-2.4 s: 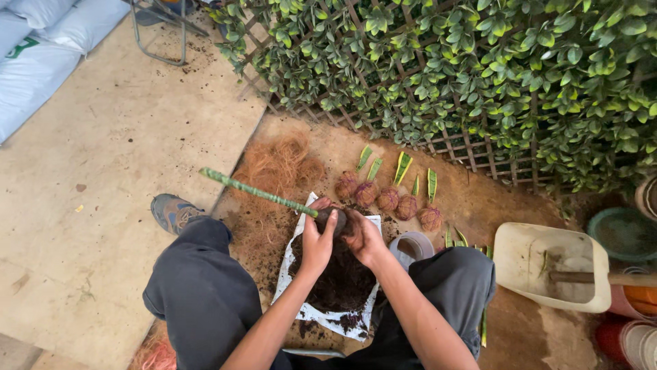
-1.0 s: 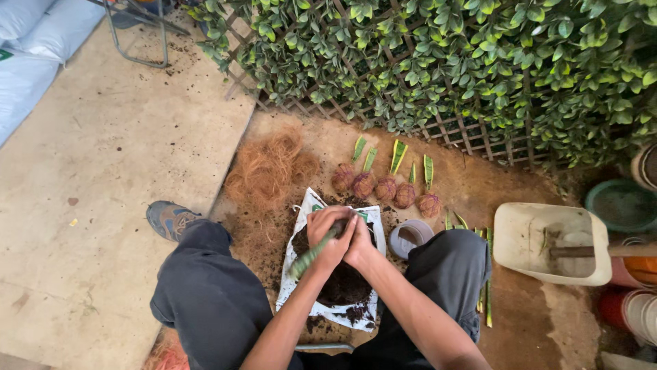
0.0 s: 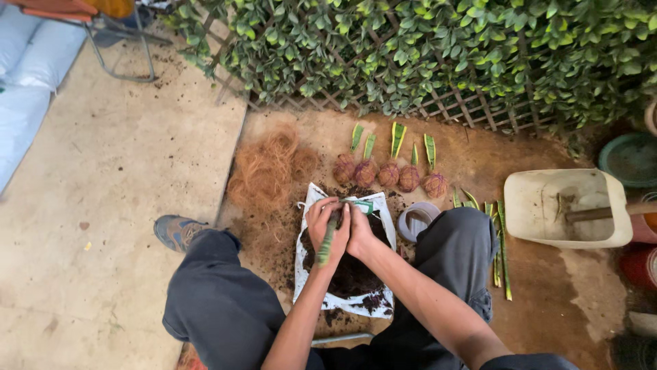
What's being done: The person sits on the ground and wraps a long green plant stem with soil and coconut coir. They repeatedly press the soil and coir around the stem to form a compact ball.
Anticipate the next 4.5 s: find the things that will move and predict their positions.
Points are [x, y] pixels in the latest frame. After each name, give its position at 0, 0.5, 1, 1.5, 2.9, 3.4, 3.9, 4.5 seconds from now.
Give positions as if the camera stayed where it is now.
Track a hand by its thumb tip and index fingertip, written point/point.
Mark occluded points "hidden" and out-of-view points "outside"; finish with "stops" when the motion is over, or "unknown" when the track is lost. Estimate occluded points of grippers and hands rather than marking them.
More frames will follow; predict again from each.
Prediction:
left hand: [345, 209]/[338, 210] [343, 207]/[337, 213] [350, 209]/[342, 210] [335, 201]/[330, 207] [355, 218]/[349, 211] [348, 214]/[340, 213] [358, 219]/[345, 213] [334, 203]/[325, 207]

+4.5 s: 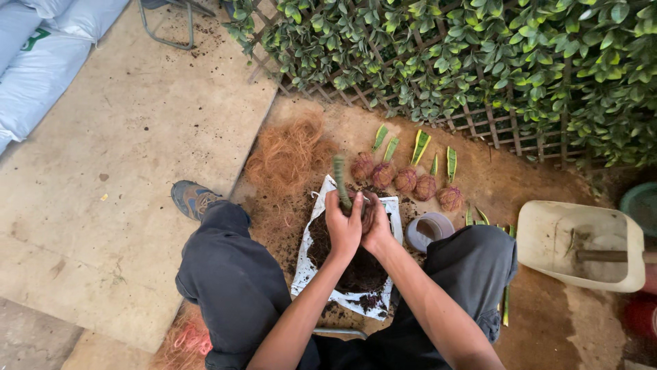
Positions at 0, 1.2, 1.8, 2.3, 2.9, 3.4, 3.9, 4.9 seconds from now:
long green leaf cutting with soil ball: [351, 207] [358, 214] [358, 217] [352, 210] [353, 210] [350, 211] [350, 212] [354, 224]
left hand: [361, 195]/[351, 198] [371, 205]/[363, 203] [371, 204]/[361, 207] [366, 199]/[357, 201] [365, 202]/[355, 201] [362, 204]/[354, 204] [361, 206]/[352, 201] [361, 209]/[357, 212]

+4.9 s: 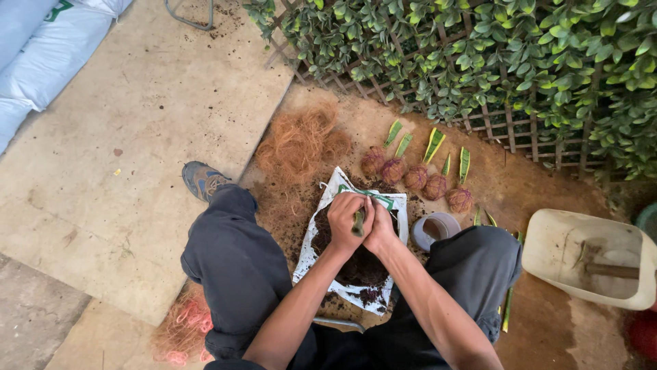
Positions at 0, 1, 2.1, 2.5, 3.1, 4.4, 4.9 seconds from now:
long green leaf cutting with soil ball: [360, 216] [358, 206] [356, 200] [378, 205] [380, 220] [372, 214] [370, 216]
left hand: [369, 200]/[365, 203] [372, 194]/[366, 200] [371, 192]/[367, 191] [392, 217]/[383, 205] [389, 241]/[380, 223] [382, 221]/[373, 217] [380, 220]/[372, 215]
right hand: [371, 197]/[363, 197] [372, 192]/[359, 194] [378, 185]/[363, 188] [388, 188]/[373, 193] [385, 201]/[368, 204] [379, 194]/[373, 197] [379, 192]/[371, 194]

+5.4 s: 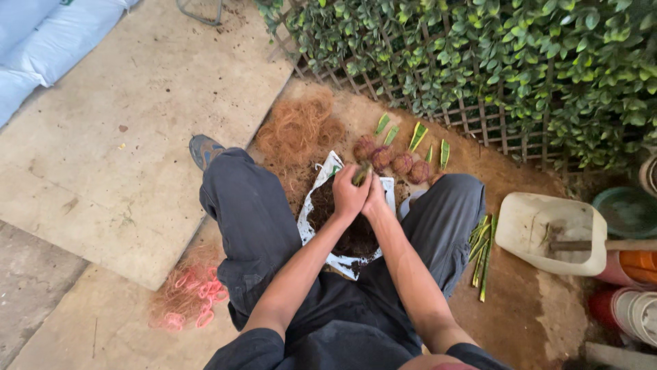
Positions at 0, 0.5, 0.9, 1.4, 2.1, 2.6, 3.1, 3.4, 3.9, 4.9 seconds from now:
left hand: [369, 172]/[360, 171] [364, 165]/[358, 175] [375, 177]/[366, 177] [371, 171]/[364, 176] [382, 178]/[374, 178] [382, 175]/[372, 176] [380, 179]/[371, 182] [388, 178]/[376, 172] [378, 169]/[369, 175] [376, 180]/[370, 180]

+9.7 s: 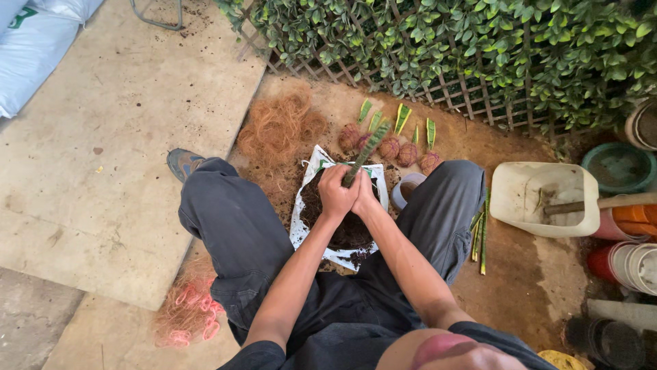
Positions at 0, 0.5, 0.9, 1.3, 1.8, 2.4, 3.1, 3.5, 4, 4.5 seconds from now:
long green leaf cutting with soil ball: [348, 180] [343, 177] [345, 177] [340, 173] [341, 177] [337, 175] [342, 178] [332, 176] [340, 175] [355, 179]
left hand: [358, 170]/[351, 172] [354, 166]/[347, 169] [356, 165]/[347, 167] [352, 160]/[343, 167] [352, 163]/[349, 168] [347, 162]/[343, 169] [349, 166]/[345, 173] [340, 161]/[343, 172] [336, 158]/[336, 159] [349, 162]/[344, 161]
right hand: [356, 165]/[352, 172] [356, 159]/[346, 164] [353, 162]/[346, 167] [355, 161]/[345, 164] [351, 158]/[345, 167] [350, 163]/[340, 170] [355, 166]/[342, 168] [353, 167]/[341, 170] [357, 155]/[347, 158] [347, 179]/[352, 180]

